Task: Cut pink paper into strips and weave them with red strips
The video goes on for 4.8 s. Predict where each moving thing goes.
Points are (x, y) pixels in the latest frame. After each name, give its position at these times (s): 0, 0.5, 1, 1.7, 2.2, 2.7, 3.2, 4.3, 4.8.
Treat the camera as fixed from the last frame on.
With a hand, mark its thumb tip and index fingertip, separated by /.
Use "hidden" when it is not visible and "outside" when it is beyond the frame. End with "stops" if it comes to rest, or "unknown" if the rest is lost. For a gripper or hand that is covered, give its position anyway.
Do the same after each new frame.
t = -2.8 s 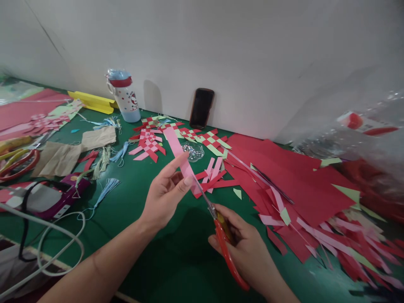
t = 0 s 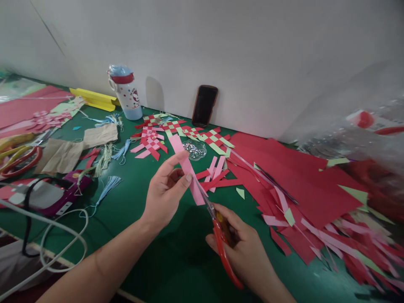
wide pink paper strip: (187, 169) (188, 170) (189, 172) (192, 174) (190, 179) (193, 181) (196, 185) (195, 190) (196, 193)
left hand: (192, 175)/(187, 154) (193, 176)/(187, 155) (194, 176)/(190, 157) (197, 180)/(193, 160) (187, 171)/(182, 152) (191, 175)/(186, 157) (195, 178)/(190, 160) (188, 172)/(185, 155) (190, 175)/(186, 158)

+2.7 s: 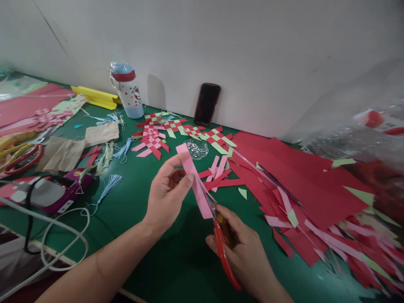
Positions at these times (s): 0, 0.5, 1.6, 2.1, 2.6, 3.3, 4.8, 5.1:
wide pink paper strip: (195, 181) (199, 185) (197, 190) (198, 193) (199, 196) (202, 199) (197, 201) (197, 201)
left hand: (193, 175)/(188, 156) (197, 177)/(193, 160) (191, 172)/(187, 155) (192, 174)/(189, 157) (195, 177)/(191, 160) (199, 181)/(195, 164) (193, 174)/(188, 157) (193, 175)/(188, 157)

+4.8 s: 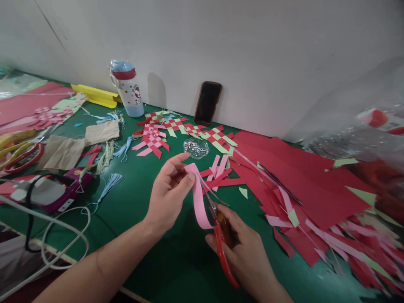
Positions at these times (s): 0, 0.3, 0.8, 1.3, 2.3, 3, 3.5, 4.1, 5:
red and yellow scissors: (218, 226) (219, 226) (218, 226) (219, 227) (221, 226) (246, 206) (262, 215) stops
wide pink paper strip: (198, 200) (198, 201) (196, 201) (197, 202) (200, 209) (197, 199) (228, 216) (244, 207) (216, 196)
left hand: (194, 173)/(189, 156) (194, 174)/(189, 156) (192, 171)/(188, 158) (194, 172)/(189, 159) (201, 179)/(195, 165) (201, 178)/(195, 163) (224, 216)/(227, 193) (224, 213)/(220, 222) (198, 170)/(195, 179)
right hand: (211, 232)/(210, 207) (211, 232)/(210, 207) (210, 233)/(210, 207) (211, 233)/(211, 207) (211, 230)/(211, 207) (244, 213)/(245, 198) (236, 219)/(230, 211) (281, 205)/(275, 207) (238, 214)/(239, 221)

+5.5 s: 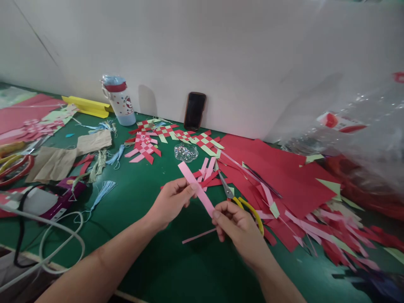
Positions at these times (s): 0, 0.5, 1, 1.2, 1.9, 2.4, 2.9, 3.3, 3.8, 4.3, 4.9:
red and yellow scissors: (235, 203) (233, 207) (236, 207) (252, 205) (270, 178) (277, 180) stops
wide pink paper strip: (198, 189) (192, 188) (189, 189) (190, 189) (195, 181) (194, 189) (192, 194) (203, 191) (199, 177) stops
folded red paper strip: hidden hidden hidden hidden hidden (218, 191) (218, 191) (218, 191) (223, 198) (231, 206) (236, 201)
narrow pink paper offcut: (200, 236) (200, 236) (200, 236) (200, 236) (200, 236) (236, 220) (325, 255) hidden hidden hidden hidden
thin curled paper sliver: (213, 211) (213, 211) (213, 211) (213, 211) (213, 211) (235, 209) hidden hidden hidden hidden hidden
left hand: (198, 185)/(196, 195) (190, 184)/(184, 173) (192, 197)/(188, 170) (192, 198)/(194, 176) (199, 203)/(203, 191) (195, 195)/(198, 180) (192, 190)/(191, 180) (202, 211)/(207, 190) (186, 190)/(198, 181) (209, 203)/(210, 187) (211, 214)/(210, 206)
right hand: (212, 209)/(213, 217) (234, 209)/(238, 201) (238, 211)/(242, 202) (253, 209)/(260, 201) (263, 187)/(261, 183) (253, 216)/(251, 222) (315, 221)/(308, 211) (255, 198)/(249, 190) (220, 185)/(215, 185) (213, 198)/(212, 200) (218, 194)/(217, 198)

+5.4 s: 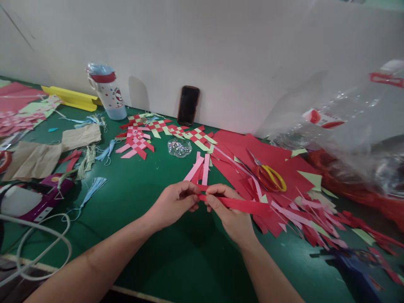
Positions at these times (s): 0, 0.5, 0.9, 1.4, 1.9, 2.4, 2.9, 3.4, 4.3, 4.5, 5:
folded pink paper strip: (206, 169) (206, 169) (206, 169) (206, 169) (206, 169) (204, 172) (208, 174) (205, 172) (261, 181) (249, 184) (224, 192)
folded red paper strip: (234, 204) (218, 182) (199, 165) (196, 158) (214, 244) (199, 241) (201, 238) (200, 237) (209, 187) (209, 189) (203, 200)
red paper strip: (203, 188) (203, 188) (207, 188) (215, 179) (225, 174) hidden hidden hidden hidden hidden hidden
left hand: (202, 200)/(200, 195) (191, 183)/(189, 182) (179, 169)/(177, 170) (176, 165)/(174, 168) (191, 215)/(190, 214) (185, 212)/(188, 214) (187, 210)/(189, 210) (187, 212)/(188, 210) (189, 184)/(184, 186) (191, 185)/(185, 188) (196, 196)/(194, 198)
right hand: (208, 193)/(208, 193) (235, 183)/(230, 182) (215, 190)/(211, 185) (222, 185)/(220, 186) (231, 181)/(230, 177) (204, 166)/(209, 167) (206, 171)/(210, 167) (208, 172)/(211, 168) (256, 176)/(258, 176) (244, 179)/(244, 182) (219, 189)/(219, 194)

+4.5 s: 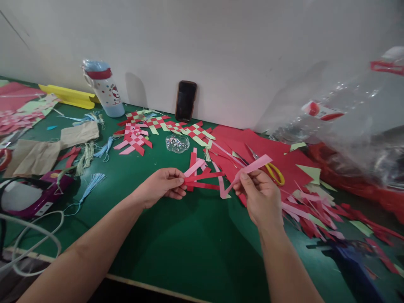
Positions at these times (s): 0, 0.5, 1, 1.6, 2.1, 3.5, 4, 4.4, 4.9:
folded pink paper strip: (243, 174) (217, 181) (215, 179) (214, 186) (215, 182) (197, 190) (197, 194) (202, 200) (200, 195)
folded red paper strip: (204, 180) (200, 191) (203, 196) (207, 221) (205, 217) (169, 231) (164, 233) (161, 235) (200, 198)
left hand: (189, 179)/(183, 182) (193, 190)/(192, 192) (201, 207)/(200, 196) (197, 201)/(196, 204) (200, 195)/(198, 193) (198, 193)/(205, 178) (198, 198)/(207, 179) (201, 199)/(206, 176) (197, 201)/(202, 172)
right hand: (241, 172)/(241, 176) (216, 182)/(216, 187) (215, 182)/(215, 186) (209, 187)/(215, 169) (216, 181)/(228, 165) (202, 193)/(200, 197) (202, 194)/(201, 198) (205, 193)/(204, 197) (202, 197)/(201, 202)

